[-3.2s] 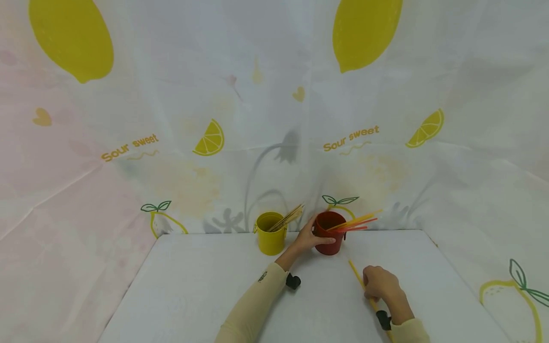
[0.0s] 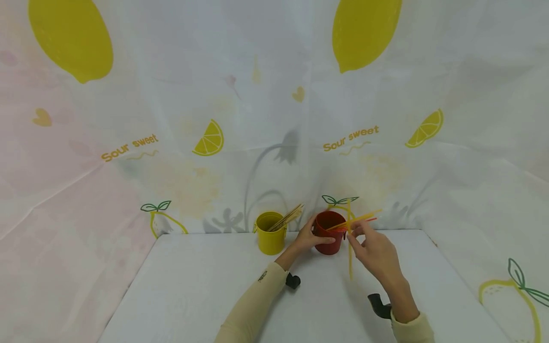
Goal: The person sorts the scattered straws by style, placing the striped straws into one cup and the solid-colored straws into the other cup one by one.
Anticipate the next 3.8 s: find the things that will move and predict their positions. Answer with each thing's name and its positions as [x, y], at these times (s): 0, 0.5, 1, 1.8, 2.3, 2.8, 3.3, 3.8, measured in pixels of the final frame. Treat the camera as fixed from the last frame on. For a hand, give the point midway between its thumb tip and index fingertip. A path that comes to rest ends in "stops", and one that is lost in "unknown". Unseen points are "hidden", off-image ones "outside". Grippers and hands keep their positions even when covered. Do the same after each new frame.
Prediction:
yellow plastic straw: [350, 238] [353, 221] [356, 215] [352, 217] [354, 220] [355, 220] [355, 221] hidden
right hand: [346, 235] [350, 223] [354, 216] [346, 221] [342, 225] [340, 229] [338, 232] unknown

